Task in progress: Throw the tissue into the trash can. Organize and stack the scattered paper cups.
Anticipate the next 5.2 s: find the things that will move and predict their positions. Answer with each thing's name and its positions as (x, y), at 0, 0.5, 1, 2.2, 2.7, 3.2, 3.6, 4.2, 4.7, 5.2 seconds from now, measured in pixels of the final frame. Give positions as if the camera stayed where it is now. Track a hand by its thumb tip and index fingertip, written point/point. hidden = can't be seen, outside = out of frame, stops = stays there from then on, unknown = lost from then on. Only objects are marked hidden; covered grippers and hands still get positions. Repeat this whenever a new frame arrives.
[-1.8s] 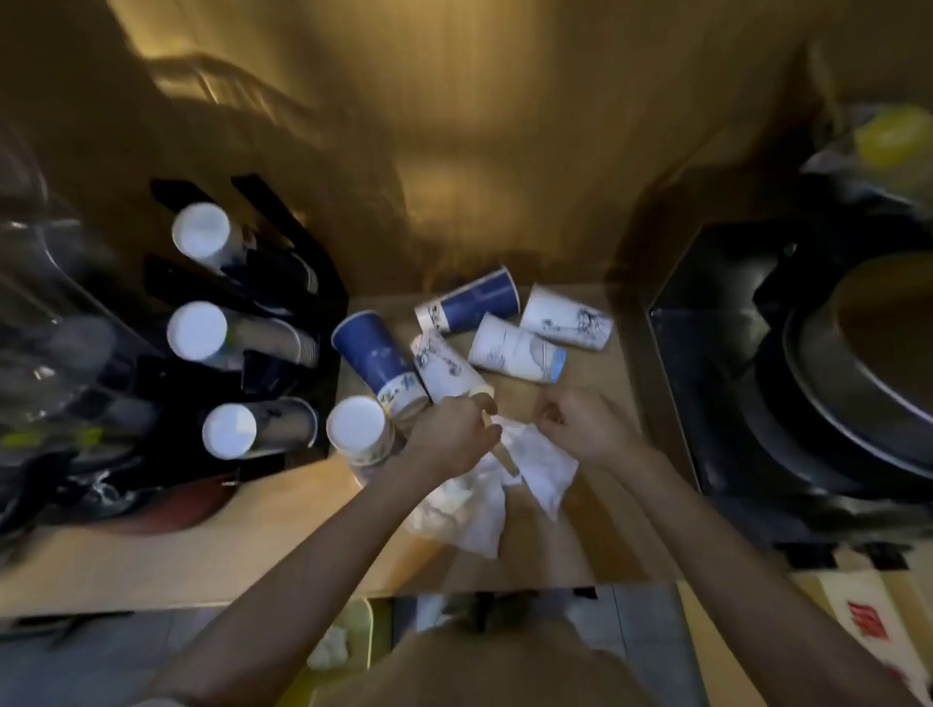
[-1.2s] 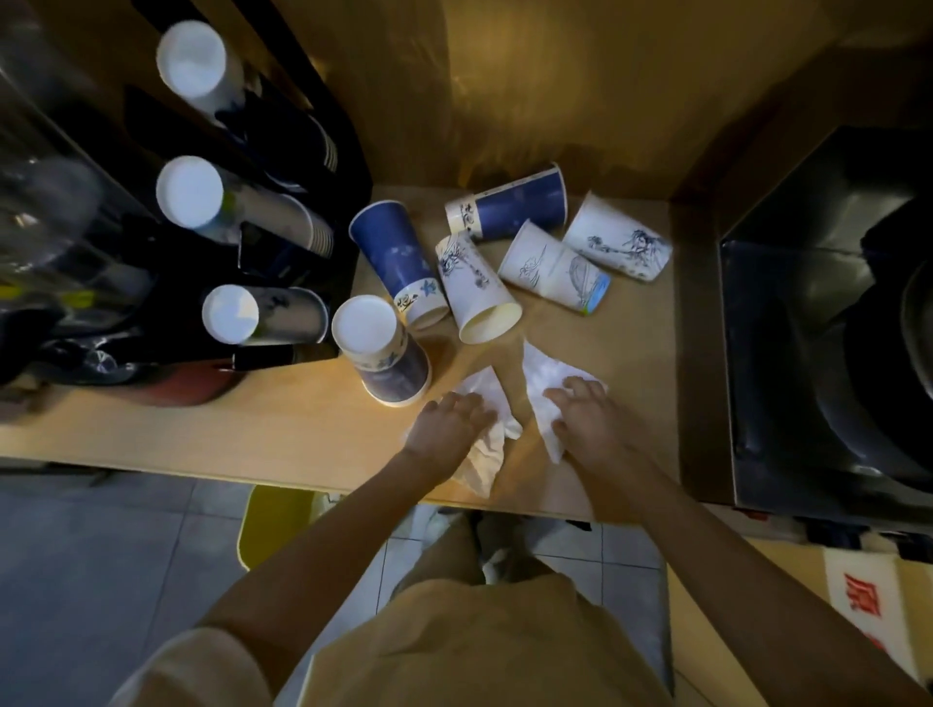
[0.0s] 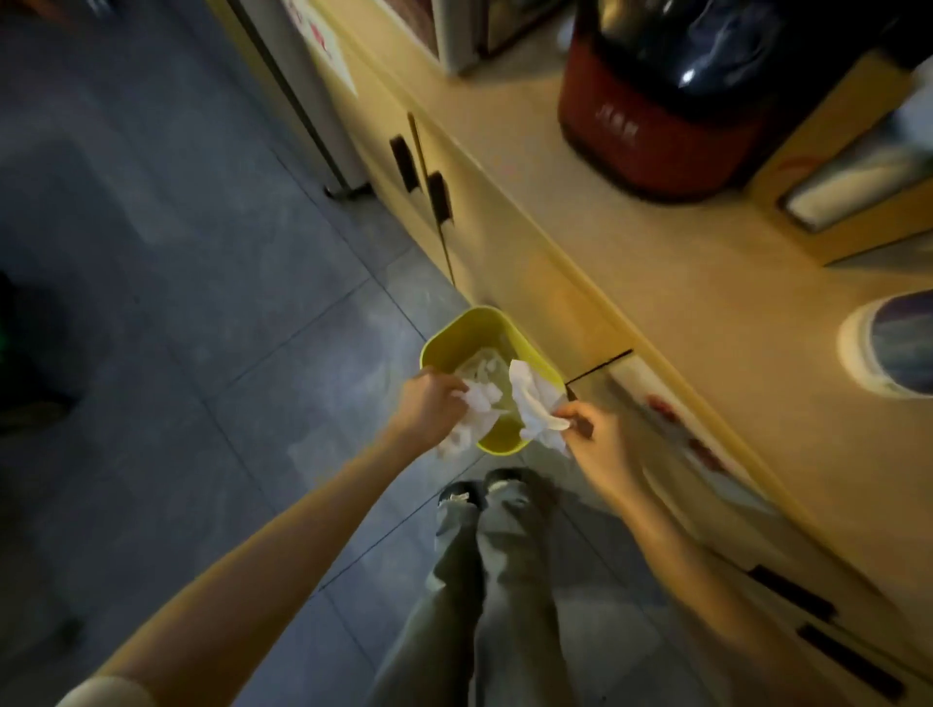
crumpled white tissue: (474, 413) (501, 418) (492, 387) hidden hidden hidden hidden hidden hidden hidden
white tissue: (538, 407) (518, 396) (506, 389) hidden hidden hidden hidden hidden hidden hidden
left hand: (457, 402)/(467, 393) (487, 404)/(490, 403) (489, 411)/(491, 413) outside outside outside outside outside outside outside
right hand: (568, 434)/(548, 424) (521, 408)/(519, 404) (517, 403)/(512, 398) outside outside outside outside outside outside outside

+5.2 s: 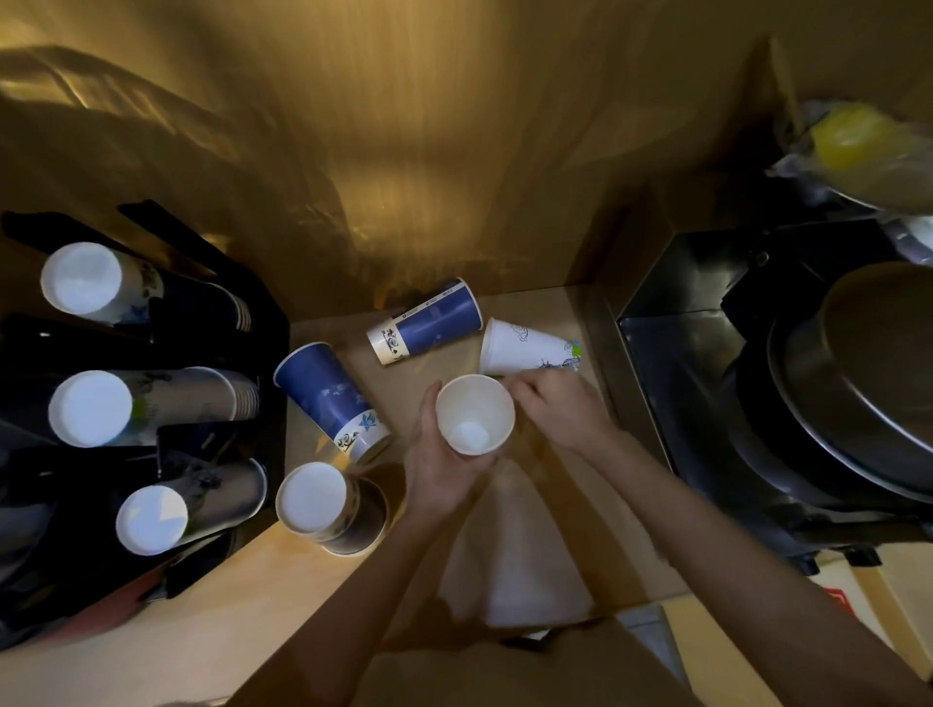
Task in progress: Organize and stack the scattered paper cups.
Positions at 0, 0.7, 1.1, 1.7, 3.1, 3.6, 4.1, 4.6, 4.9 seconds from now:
white paper cup with black drawing: (475, 417) (474, 398) (473, 397) (466, 413) (585, 407) (581, 422) (597, 408) stops
white paper cup with blue-green base: (529, 350) (529, 352) (525, 315) (474, 368) (594, 402) stops
white paper cup with black drawing: (475, 413) (474, 392) (473, 391) hidden hidden hidden hidden hidden hidden
left hand: (504, 447)/(437, 378) (505, 423)/(441, 358) (501, 429)/(445, 359) (501, 426)/(445, 361) (612, 451)/(572, 376) (567, 408)/(530, 376) (350, 332)/(335, 365) (347, 376)/(334, 404) (353, 378)/(333, 391)
right hand: (507, 374)/(507, 386) (518, 384)/(519, 332) (520, 344)/(553, 293) (463, 405)/(507, 328) (625, 406)/(629, 390) (564, 344)/(577, 327) (416, 325)/(416, 337) (419, 302)/(437, 332) (424, 302)/(442, 322)

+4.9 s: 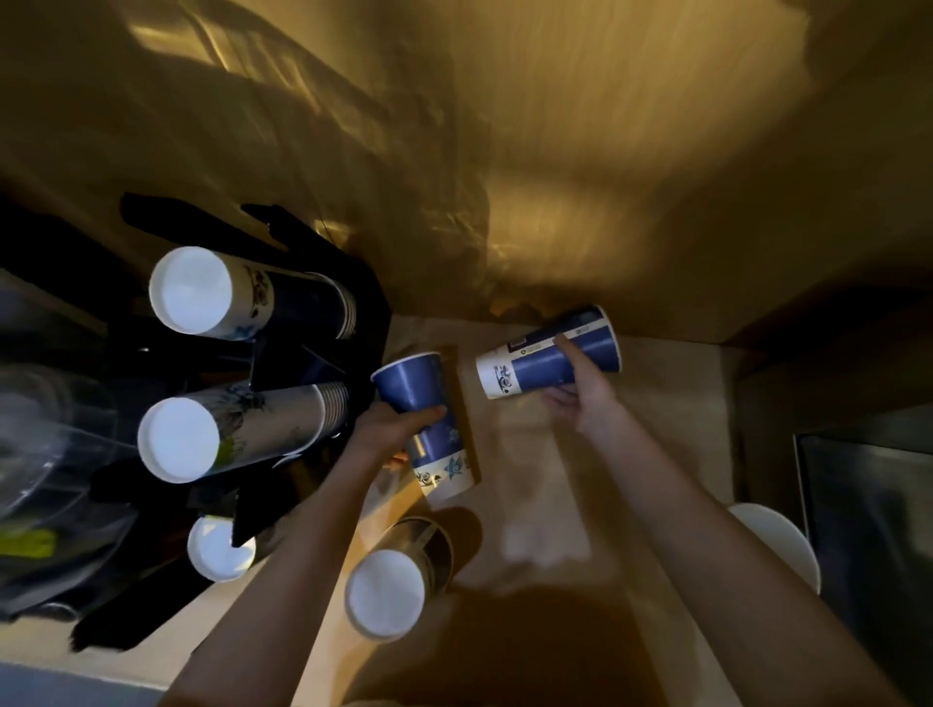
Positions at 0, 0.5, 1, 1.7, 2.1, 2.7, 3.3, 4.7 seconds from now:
tall blue paper cup: (426, 424) (553, 418) (592, 523) (569, 556) (573, 576) (575, 572) (611, 551) (611, 551)
tall blue paper cup with white seam: (550, 354) (684, 351) (830, 470) (592, 548) (591, 531) (593, 527) (621, 540) (621, 540)
stack of blue paper cups: (398, 579) (398, 579) (398, 579) (398, 579) (398, 579) (398, 579) (395, 584) (433, 510)
left hand: (448, 414)/(422, 417) (570, 483)/(519, 389) (598, 598)/(563, 500) (578, 598)/(540, 509) (583, 594)/(547, 510) (585, 596)/(535, 500) (388, 645)/(382, 610) (463, 526)/(277, 387)
right hand: (549, 343)/(560, 361) (653, 406)/(730, 347) (777, 589)/outside (576, 630)/(655, 534) (579, 622)/(646, 526) (609, 565)/(665, 503) (386, 651)/(357, 543) (532, 541)/(502, 545)

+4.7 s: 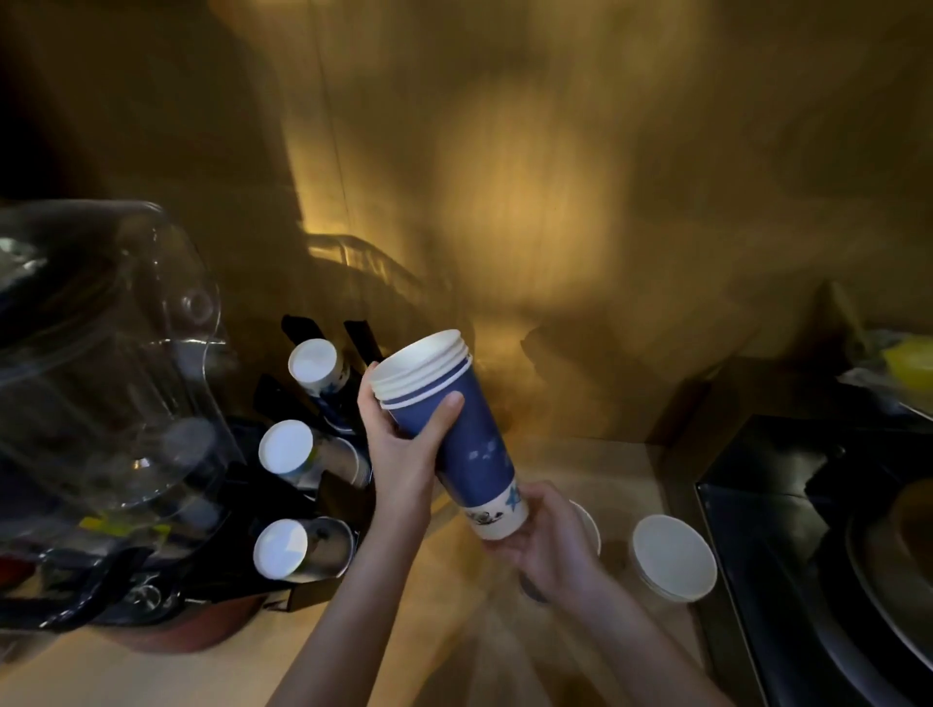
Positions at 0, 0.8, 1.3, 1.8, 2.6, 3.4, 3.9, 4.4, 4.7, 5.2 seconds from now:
stack of blue paper cups: (455, 434) (549, 528) (576, 600) (588, 609) (577, 592) (560, 626) (586, 609) (582, 606) (587, 529) (586, 511)
white paper cup with faint print: hidden (617, 426) (729, 527) (672, 549) hidden (690, 553) hidden hidden hidden hidden
white paper cup with Statue of Liberty: hidden hidden hidden hidden (620, 491) (672, 439) (699, 531) (683, 547) stops
left hand: (473, 399)/(399, 357) (615, 512)/(563, 405) (606, 533)/(582, 502) (617, 542)/(584, 503) (634, 558)/(615, 497) (605, 572)/(590, 528) (628, 555)/(591, 491) (637, 565)/(594, 487) (640, 509)/(613, 428) (630, 490)/(612, 426)
right hand: (507, 487)/(490, 494) (609, 408)/(637, 372) (724, 518)/(787, 488) (640, 560)/(704, 524) (604, 495)/(623, 454) (749, 389)/(709, 388) (668, 528)/(739, 494) (638, 497)/(662, 462) (603, 453)/(631, 389) (604, 419)/(617, 368)

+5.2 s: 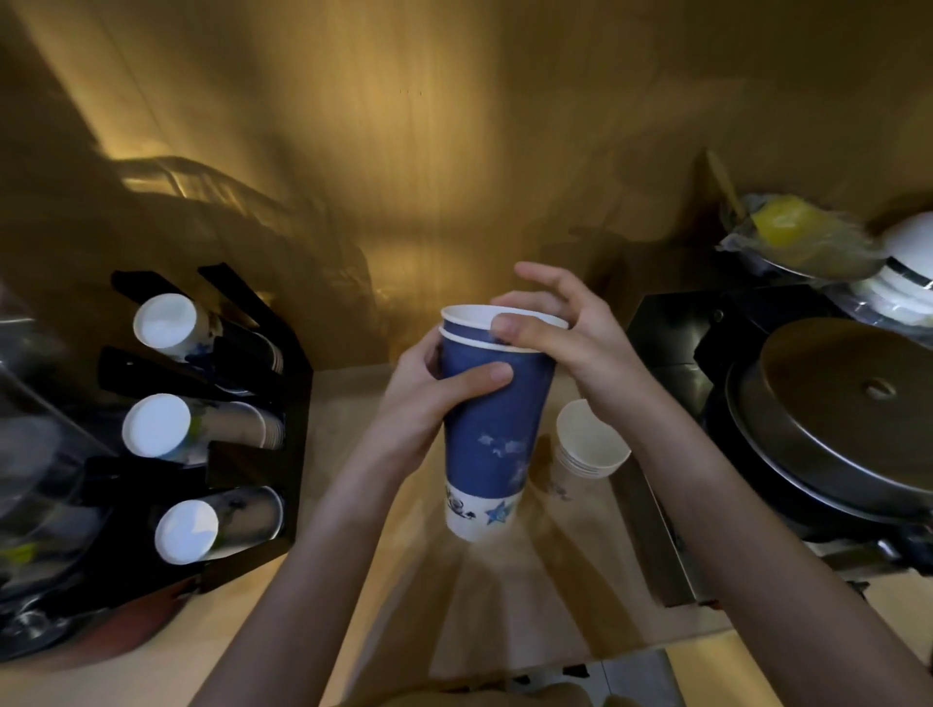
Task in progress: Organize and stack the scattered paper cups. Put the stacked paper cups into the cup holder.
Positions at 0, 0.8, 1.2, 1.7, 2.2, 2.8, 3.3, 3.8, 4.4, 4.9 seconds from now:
tall blue paper cup: hidden (485, 475) (485, 475) (477, 452) (438, 395) (141, 181) (29, 186) (141, 299) (157, 298) hidden
stack of blue paper cups: (494, 420) (497, 359) (492, 407) (478, 442) (439, 387) (215, 245) (103, 222) (175, 309) (181, 305) hidden
left hand: (523, 391)/(506, 329) (534, 384)/(475, 283) (521, 454)/(467, 356) (504, 497)/(443, 399) (464, 433)/(414, 341) (270, 341)/(136, 212) (84, 188)/outside (184, 304)/(166, 270) (206, 308)/(184, 277) (444, 362)/(435, 366)
right hand: (491, 323)/(505, 267) (477, 341)/(521, 256) (464, 424)/(505, 346) (451, 467)/(492, 401) (491, 405)/(471, 421) (250, 218)/(209, 253) (110, 326)/(154, 214) (154, 360)/(205, 325) (193, 335)/(199, 305) (531, 371)/(538, 357)

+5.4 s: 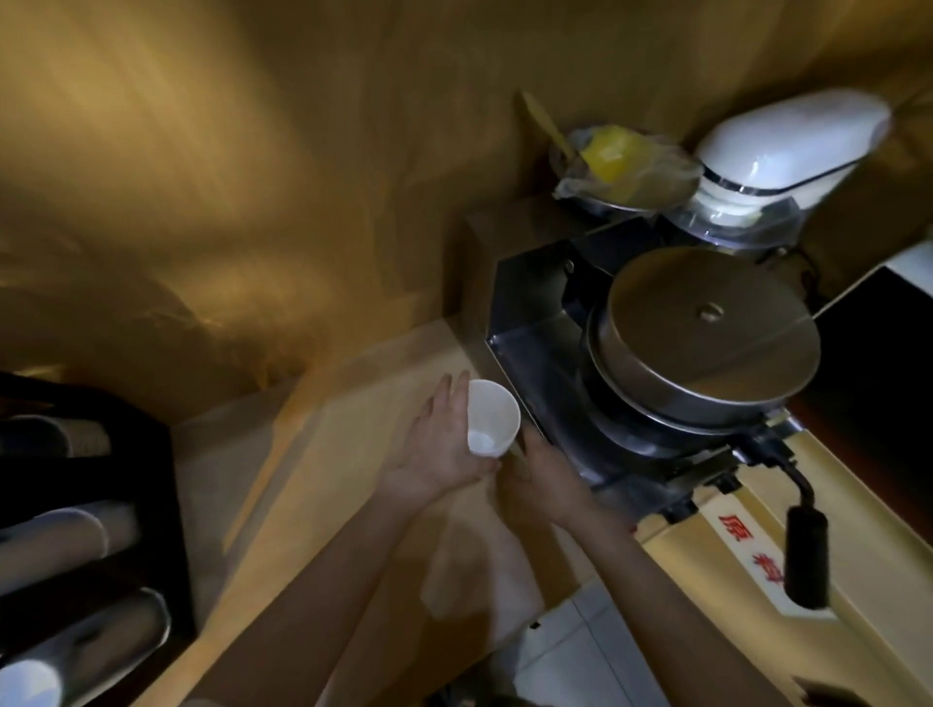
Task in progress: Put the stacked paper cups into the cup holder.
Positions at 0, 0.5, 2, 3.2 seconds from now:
white paper cup with black drawing: (488, 421) (435, 413) outside outside
white paper cup with Statue of Liberty: (491, 417) (437, 407) hidden hidden
left hand: (499, 466)/(465, 370) (465, 450)/(402, 353) outside (32, 676)/outside
right hand: (497, 469)/(510, 417) (467, 428)/(435, 452) outside (72, 631)/(81, 633)

